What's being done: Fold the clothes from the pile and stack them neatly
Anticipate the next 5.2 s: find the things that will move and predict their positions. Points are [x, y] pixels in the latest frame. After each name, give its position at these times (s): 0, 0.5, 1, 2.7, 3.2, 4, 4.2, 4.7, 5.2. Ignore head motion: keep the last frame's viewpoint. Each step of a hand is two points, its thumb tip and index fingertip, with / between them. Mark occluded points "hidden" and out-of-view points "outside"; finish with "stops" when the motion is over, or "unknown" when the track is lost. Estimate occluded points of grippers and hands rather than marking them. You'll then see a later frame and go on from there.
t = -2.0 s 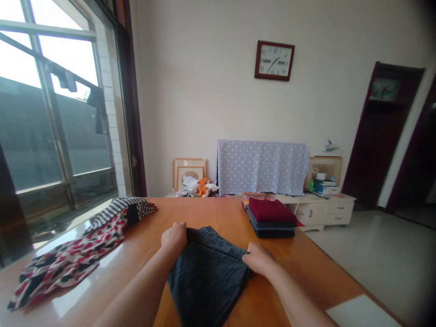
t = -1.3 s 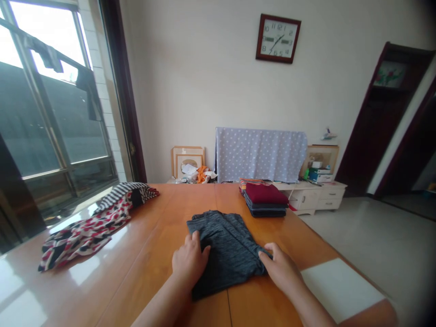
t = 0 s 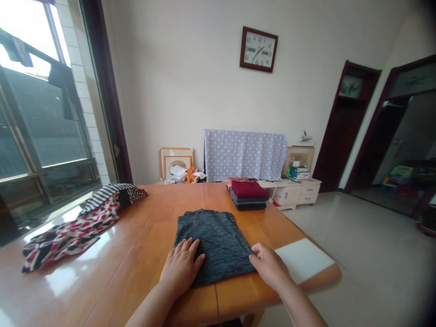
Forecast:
dark gray heathered shirt: [214, 245] [212, 245] [213, 246] [209, 248] [193, 253] [175, 249] [175, 248] [160, 255] [170, 254]
left hand: [203, 255]/[199, 242] [196, 261]/[191, 247] [191, 263]/[187, 249] [202, 237]/[208, 234] [149, 237]/[161, 229] [47, 277]/[64, 266] [38, 284]/[50, 275] [46, 278]/[39, 270] [132, 267]/[124, 256]
right hand: [254, 257]/[253, 253] [251, 256]/[253, 259] [252, 254]/[253, 256] [224, 219]/[225, 227] [192, 213]/[193, 212] [121, 232]/[124, 228] [115, 235]/[121, 227] [157, 221]/[157, 222] [223, 215]/[224, 215]

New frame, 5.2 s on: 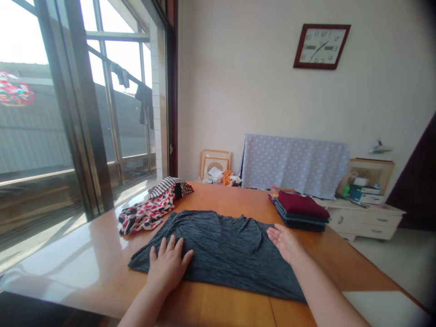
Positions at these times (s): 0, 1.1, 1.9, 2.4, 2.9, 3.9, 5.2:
left hand: [191, 252]/[184, 240] [188, 210]/[187, 212] [184, 208]/[185, 210] [203, 205]/[202, 206] [214, 215]/[214, 214] [247, 216]/[247, 219] [245, 220]/[243, 217]
right hand: [275, 226]/[274, 226] [280, 228]/[277, 226] [279, 228]/[277, 226] [279, 226]/[276, 226] [277, 225]/[274, 225] [287, 223]/[281, 224] [290, 222]/[284, 222]

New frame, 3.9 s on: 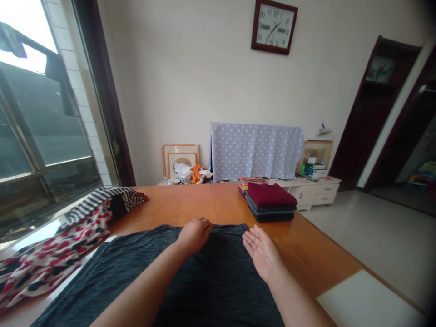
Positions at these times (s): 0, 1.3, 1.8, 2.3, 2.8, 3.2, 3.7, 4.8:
dark gray heathered shirt: [177, 277] [171, 282] [171, 282] [171, 282] [163, 294] [161, 305] outside outside
left hand: [210, 228]/[211, 231] [207, 237]/[205, 229] [168, 291]/[170, 279] outside outside outside outside outside
right hand: [257, 227]/[251, 227] [260, 227]/[254, 225] [263, 233]/[262, 227] [285, 267]/[277, 264] [275, 286]/[283, 295] [278, 273]/[280, 281] [276, 283]/[278, 280] outside

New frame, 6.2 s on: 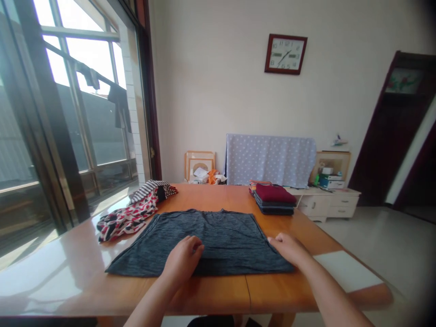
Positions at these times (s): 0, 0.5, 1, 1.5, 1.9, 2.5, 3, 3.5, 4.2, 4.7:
dark gray heathered shirt: [203, 241] [200, 240] [198, 240] [197, 238] [191, 240] [179, 244] [178, 244] [179, 243] [180, 245] [184, 247]
left hand: [201, 246]/[201, 249] [272, 267]/[261, 253] [254, 251]/[254, 242] [255, 250]/[255, 241] [234, 245]/[235, 242] [188, 255]/[196, 247] [184, 254]/[190, 252] [180, 254]/[189, 248] [181, 245]/[183, 243] [141, 241]/[129, 244]
right hand: [270, 239]/[278, 248] [262, 239]/[267, 244] [261, 221]/[261, 228] unknown

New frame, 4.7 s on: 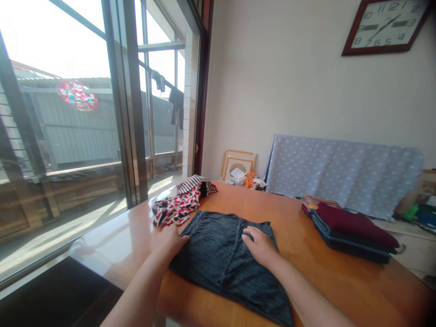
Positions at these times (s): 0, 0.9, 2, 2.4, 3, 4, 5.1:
dark gray heathered shirt: [226, 256] [232, 253] [252, 261] [251, 255] [257, 264] [257, 261] [254, 261]
left hand: [187, 236]/[177, 234] [195, 239]/[197, 236] [239, 244]/[241, 239] [275, 282]/[274, 273] [274, 257]/[271, 254] [229, 287]/[240, 282] [212, 297]/[220, 295]
right hand: [245, 237]/[243, 232] [198, 215]/[202, 220] [247, 211]/[247, 212] [268, 231]/[269, 229] [272, 232]/[272, 232] [275, 254]/[275, 240] [300, 324]/[291, 321]

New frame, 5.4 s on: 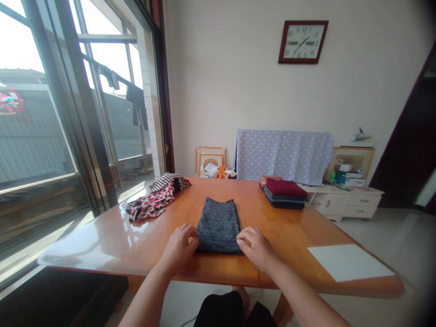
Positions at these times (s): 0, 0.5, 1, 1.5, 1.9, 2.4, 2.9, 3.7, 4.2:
left hand: [193, 242]/[198, 241] [210, 233]/[211, 235] [214, 233]/[210, 233] [214, 240]/[210, 234] [214, 240]/[211, 234] [215, 238]/[210, 234] [215, 234]/[211, 233] [218, 254]/[215, 238] [207, 239]/[212, 235]
right hand: [241, 243]/[238, 246] [237, 231]/[235, 233] [225, 216]/[224, 219] [218, 208]/[216, 210] [206, 205]/[204, 204] [226, 198]/[226, 198] [237, 209]/[236, 211] [237, 244]/[233, 245] [233, 249]/[232, 234]

